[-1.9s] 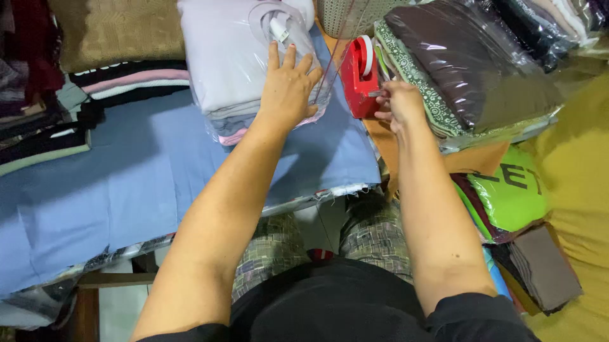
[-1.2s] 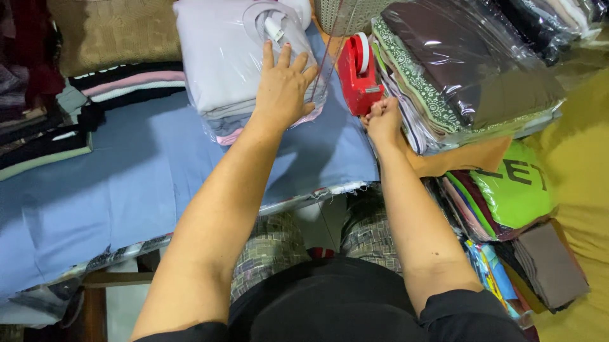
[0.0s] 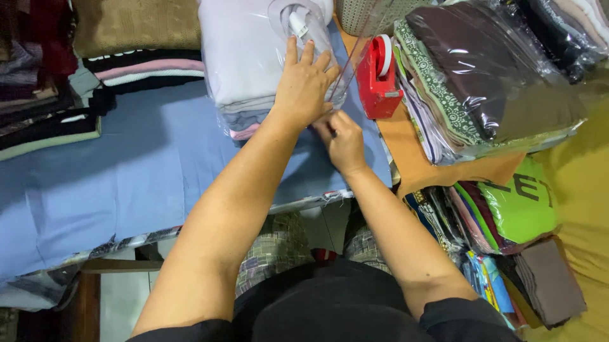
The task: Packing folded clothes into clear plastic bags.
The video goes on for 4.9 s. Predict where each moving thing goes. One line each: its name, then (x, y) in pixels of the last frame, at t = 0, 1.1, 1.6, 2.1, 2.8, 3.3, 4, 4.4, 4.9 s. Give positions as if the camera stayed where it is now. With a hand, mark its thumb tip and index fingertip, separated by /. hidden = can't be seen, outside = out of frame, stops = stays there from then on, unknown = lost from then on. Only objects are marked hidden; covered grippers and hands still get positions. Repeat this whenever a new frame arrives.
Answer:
clear plastic ruler: (358, 49) (358, 49) (391, 47) (417, 5) (508, 0) (409, 86) (379, 106) stops
left hand: (329, 107)/(337, 67) (331, 106)/(338, 65) (333, 95)/(344, 56) (335, 114)/(341, 58) (341, 118)/(343, 82) (346, 84)/(356, 64) (337, 104)/(349, 79) stops
right hand: (315, 125)/(321, 123) (330, 110)/(353, 91) (345, 108)/(358, 92) (360, 76)/(362, 76) (385, 71)/(383, 71) (386, 73)/(396, 64) (402, 78)/(402, 86) (399, 85)/(398, 87) (391, 105)/(388, 108)

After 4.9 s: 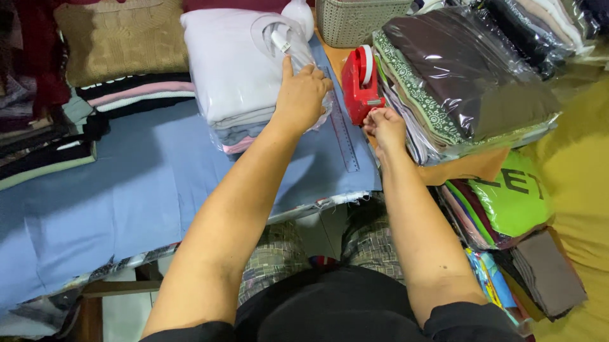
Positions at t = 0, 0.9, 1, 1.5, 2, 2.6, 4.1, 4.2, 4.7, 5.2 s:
clear plastic bag of folded white, grey and pink clothes: (251, 77) (251, 77) (251, 77) (251, 77) (251, 77) (251, 77) (273, 109) (271, 108) (280, 103) (273, 94)
left hand: (319, 111)/(328, 87) (318, 98)/(326, 86) (318, 96)/(325, 87) (318, 94)/(324, 88) (322, 104)/(323, 87) (242, 114)/(224, 81) (174, 134)/(180, 126) (201, 139)/(197, 127) (189, 98)/(176, 104) (233, 199)/(226, 209)
right hand: (373, 110)/(372, 112) (312, 126)/(315, 120) (312, 124)/(314, 119) (318, 117)/(333, 111) (321, 109)/(334, 98) (353, 129)/(355, 121) (335, 155)/(350, 135) (330, 161)/(347, 140) (308, 198)/(291, 178) (258, 191)/(243, 177)

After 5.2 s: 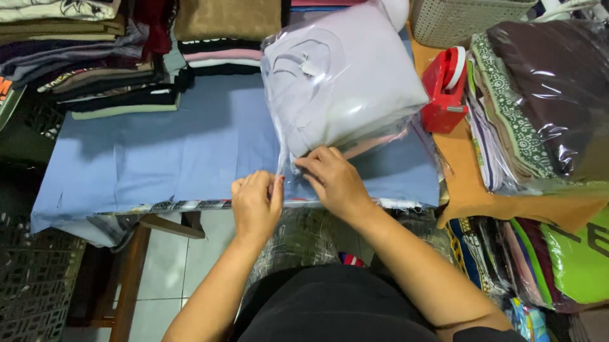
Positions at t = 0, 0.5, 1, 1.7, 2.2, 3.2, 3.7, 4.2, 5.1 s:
clear plastic ruler: (431, 147) (431, 147) (431, 147) (415, 130) (479, 129) (327, 115) (283, 160) (299, 166) (337, 135)
left hand: (282, 179)/(273, 187) (288, 181)/(285, 190) (294, 182)/(289, 186) (304, 168)/(297, 165) (300, 181)/(294, 182) (308, 178)/(308, 172) (308, 175)/(304, 169) (316, 179)/(310, 173) (328, 183)/(325, 175)
right hand: (307, 177)/(296, 160) (295, 170)/(301, 159) (297, 171)/(304, 165) (416, 143)/(427, 137) (435, 156)/(438, 154) (314, 165)/(314, 161) (320, 175)/(320, 156) (326, 192)/(324, 173) (327, 181)/(333, 168)

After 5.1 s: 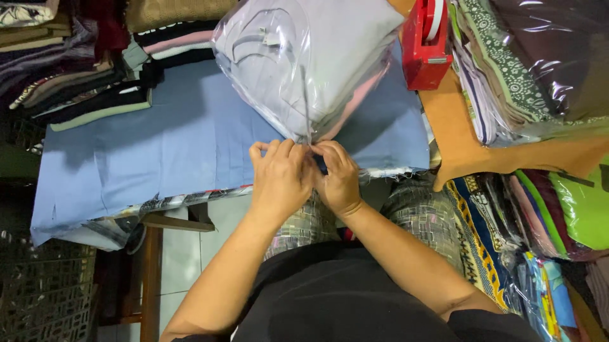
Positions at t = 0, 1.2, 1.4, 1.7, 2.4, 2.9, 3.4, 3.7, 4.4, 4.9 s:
clear plastic bag of folded white, grey and pink clothes: (306, 62) (304, 55) (304, 55) (303, 55) (303, 56) (301, 52) (295, 53) (293, 53) (296, 50) (304, 41)
clear plastic ruler: (306, 109) (268, 62) (271, 66) (268, 65) (265, 66) (269, 57) (270, 57) (271, 57) (266, 59) (263, 57)
left hand: (309, 163)/(306, 155) (290, 138)/(277, 119) (292, 133)/(280, 115) (293, 131)/(278, 118) stops
right hand: (310, 161)/(314, 146) (300, 139)/(304, 132) (296, 137)/(303, 129) (308, 140)/(317, 126) (298, 133)/(305, 129) (402, 80)/(399, 81) (439, 53)/(435, 59) (437, 56)/(435, 58) (444, 65)/(439, 71) (432, 75)/(430, 80)

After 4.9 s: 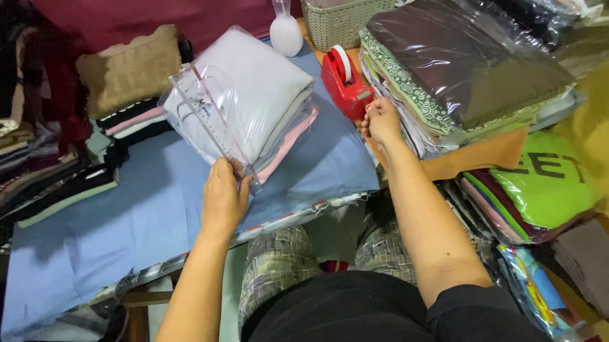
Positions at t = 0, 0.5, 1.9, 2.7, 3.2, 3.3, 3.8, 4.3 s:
right hand: (367, 105)/(367, 109) (360, 114)/(362, 113) (344, 90)/(346, 90) (370, 91)/(370, 93) (379, 100)/(377, 102) (379, 102)/(376, 106) (370, 109)/(368, 110) (310, 159)/(305, 154)

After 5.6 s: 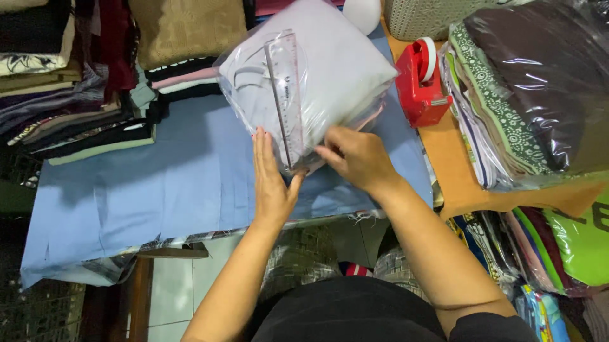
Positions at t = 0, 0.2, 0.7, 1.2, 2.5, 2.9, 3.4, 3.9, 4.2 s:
clear plastic bag of folded white, grey and pink clothes: (306, 85) (307, 82) (309, 90) (304, 97) (309, 134) (305, 123) (296, 125) (527, 30) outside
clear plastic ruler: (285, 100) (288, 102) outside (394, 126) stops
left hand: (301, 170)/(265, 133) (300, 172)/(269, 134) (302, 173)/(270, 137) (301, 180)/(265, 145) (210, 174)/(205, 151) (204, 129)/(219, 109) (235, 138)/(240, 120) (431, 46)/(422, 22) (552, 28)/(491, 17)
right hand: (317, 155)/(328, 147) (297, 147)/(298, 128) outside (388, 57)/(388, 47) (368, 66)/(363, 68) (365, 79)/(369, 73) (359, 100)/(349, 101) outside outside

